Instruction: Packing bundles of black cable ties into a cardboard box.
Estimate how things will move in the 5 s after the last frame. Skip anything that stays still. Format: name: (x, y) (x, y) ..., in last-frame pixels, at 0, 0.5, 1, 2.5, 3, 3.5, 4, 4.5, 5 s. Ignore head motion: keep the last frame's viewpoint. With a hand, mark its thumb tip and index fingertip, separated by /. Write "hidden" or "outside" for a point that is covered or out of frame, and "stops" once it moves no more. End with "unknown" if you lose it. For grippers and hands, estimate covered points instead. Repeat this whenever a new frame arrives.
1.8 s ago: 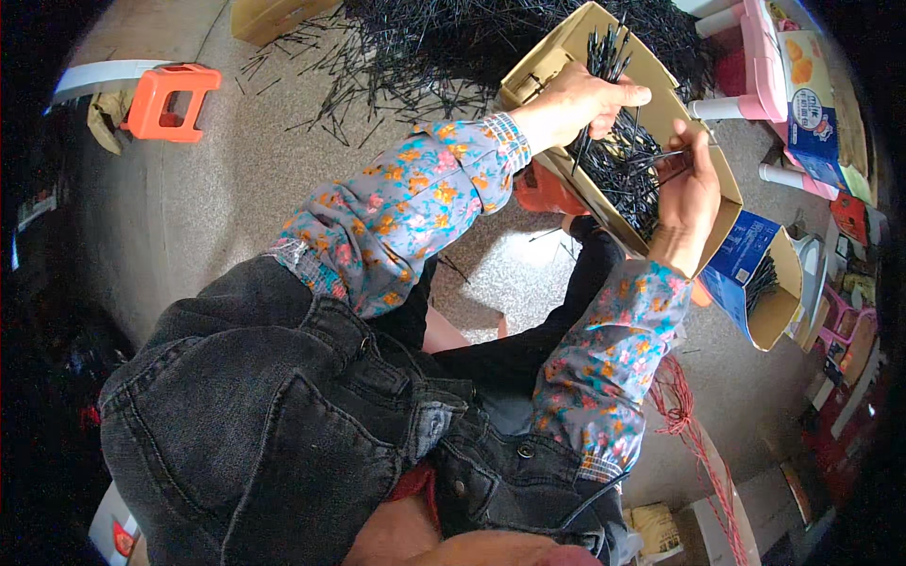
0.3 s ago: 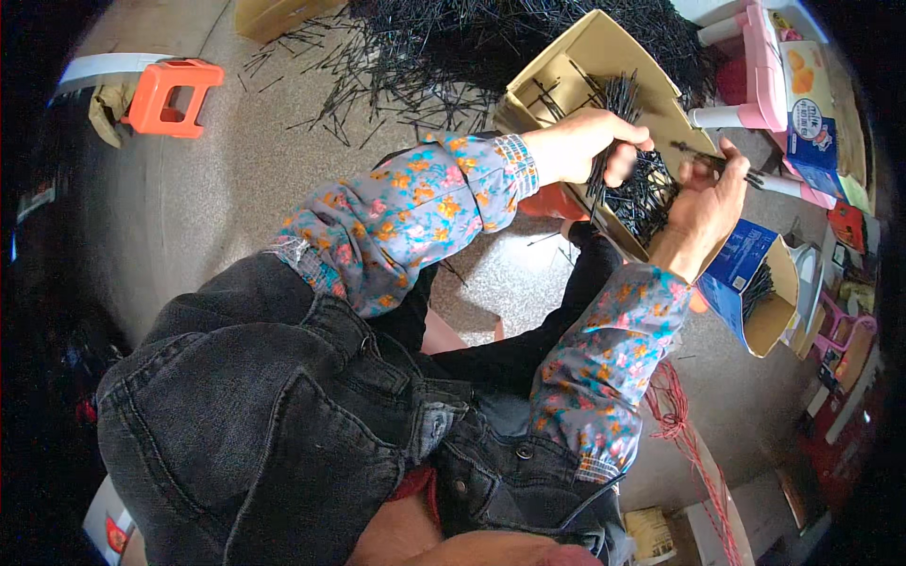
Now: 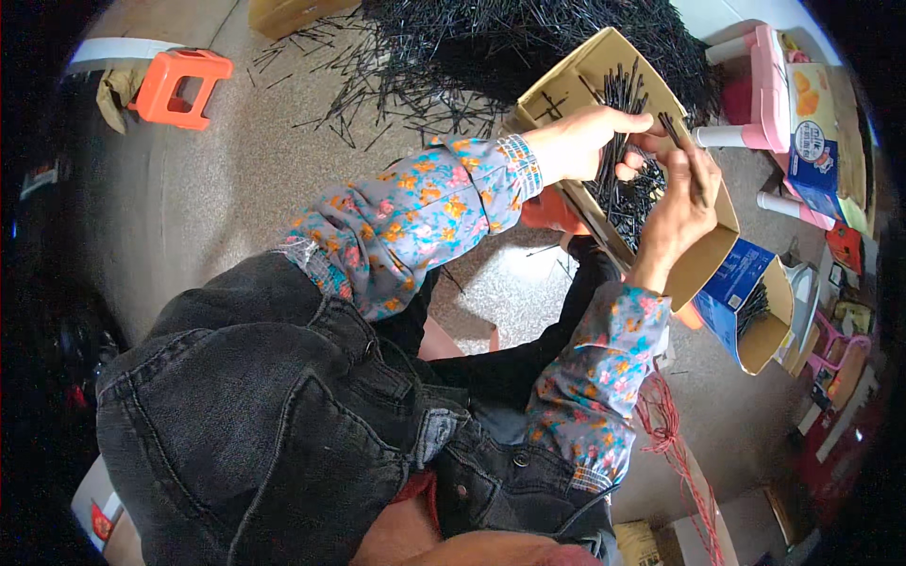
bundle of black cable ties: (617, 130) (607, 110) (635, 134) (628, 163) (757, 291) (747, 320) (741, 311) hidden hidden
left hand: (650, 120)/(665, 140) (618, 82)/(632, 90) (656, 129)/(668, 144) (648, 91)/(664, 121) (620, 70)/(632, 80) (618, 87)/(624, 87) (621, 98)/(628, 97) (610, 65)/(609, 66) (618, 62)/(619, 67)
right hand: (676, 152)/(685, 141) (703, 175)/(693, 155) (691, 181)/(666, 139) (613, 172)/(607, 195) (744, 289)/(734, 300) (745, 328)/(745, 332) (752, 310)/(753, 308) (680, 185)/(684, 183) (611, 165)/(622, 147)

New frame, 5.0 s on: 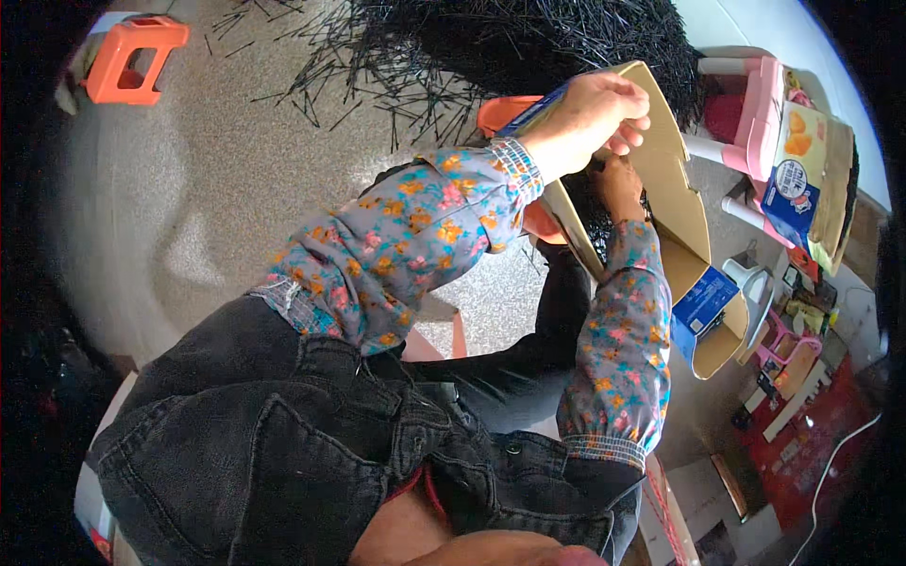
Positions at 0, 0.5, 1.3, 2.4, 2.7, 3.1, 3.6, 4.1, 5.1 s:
bundle of black cable ties: hidden (685, 199) (671, 197) (657, 183) (654, 180) (629, 127) (626, 133) (645, 169) (647, 183)
left hand: (647, 104)/(643, 106) (659, 126)/(654, 128) (663, 173)/(666, 178) (654, 191)/(658, 185) (661, 187)/(658, 185) (651, 121)/(655, 131) (652, 123)/(654, 142) (668, 196)/(661, 195) (661, 217)/(653, 222)
right hand: (595, 173)/(608, 156) (667, 199)/(667, 201) (667, 204)/(656, 211) (645, 183)/(632, 190) (641, 189)/(630, 192) (659, 207)/(652, 197) (674, 209)/(663, 193) (701, 208)/(680, 176) (693, 198)/(685, 187)

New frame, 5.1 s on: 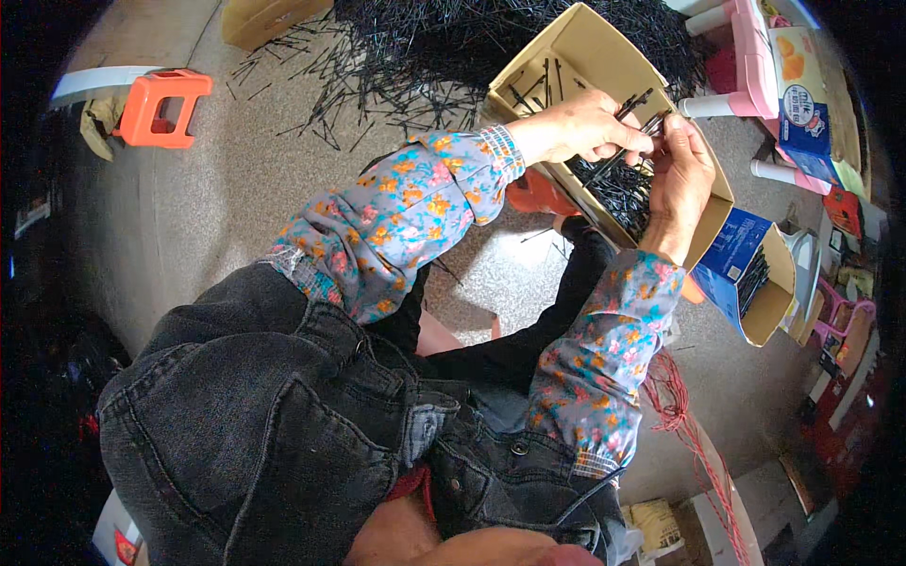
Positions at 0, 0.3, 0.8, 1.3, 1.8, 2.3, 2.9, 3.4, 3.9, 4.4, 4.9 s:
bundle of black cable ties: (623, 116) (620, 115) (598, 82) (608, 108) (595, 94) (595, 109) (613, 108) (578, 80) (558, 59) (590, 77) (563, 59)
small bunch of black cable ties: hidden hidden hidden hidden hidden hidden hidden hidden (636, 158) (653, 135) (659, 146)
left hand: (648, 146)/(643, 156) (642, 120)/(645, 140) (623, 85)/(626, 96) (636, 125)/(635, 136) (619, 77)/(627, 94) (624, 96)/(614, 112) (635, 98)/(633, 130) (601, 49)/(581, 82) (605, 57)/(581, 75) (633, 101)/(635, 98) (601, 44)/(607, 60)
right hand: (679, 123)/(669, 116) (683, 121)/(666, 112) (672, 167)/(671, 164) (679, 136)/(676, 136) (642, 139)/(650, 125) (639, 131)/(638, 115) (669, 132)/(665, 126) (605, 203)/(621, 168) (637, 168)/(633, 166) (654, 139)/(641, 137) (660, 145)/(650, 142)

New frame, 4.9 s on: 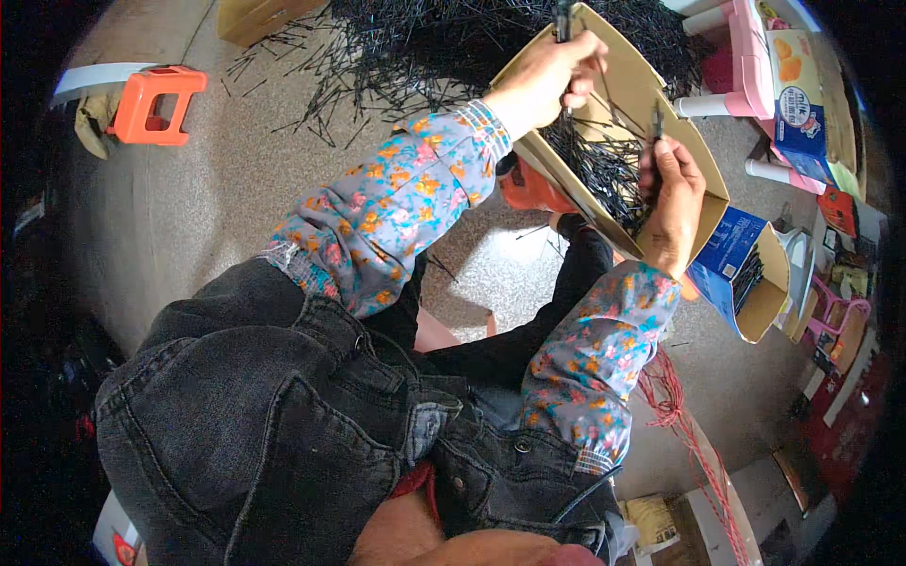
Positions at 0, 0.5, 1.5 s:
bundle of black cable ties: (563, 57) (587, 89) (590, 80)
small bunch of black cable ties: (657, 144) (686, 148) (665, 128)
left hand: (602, 43)/(607, 59) (628, 89)/(634, 96) (619, 61)/(622, 83)
right hand: (658, 143)/(648, 141) (699, 154)/(683, 135) (670, 131)/(658, 120)

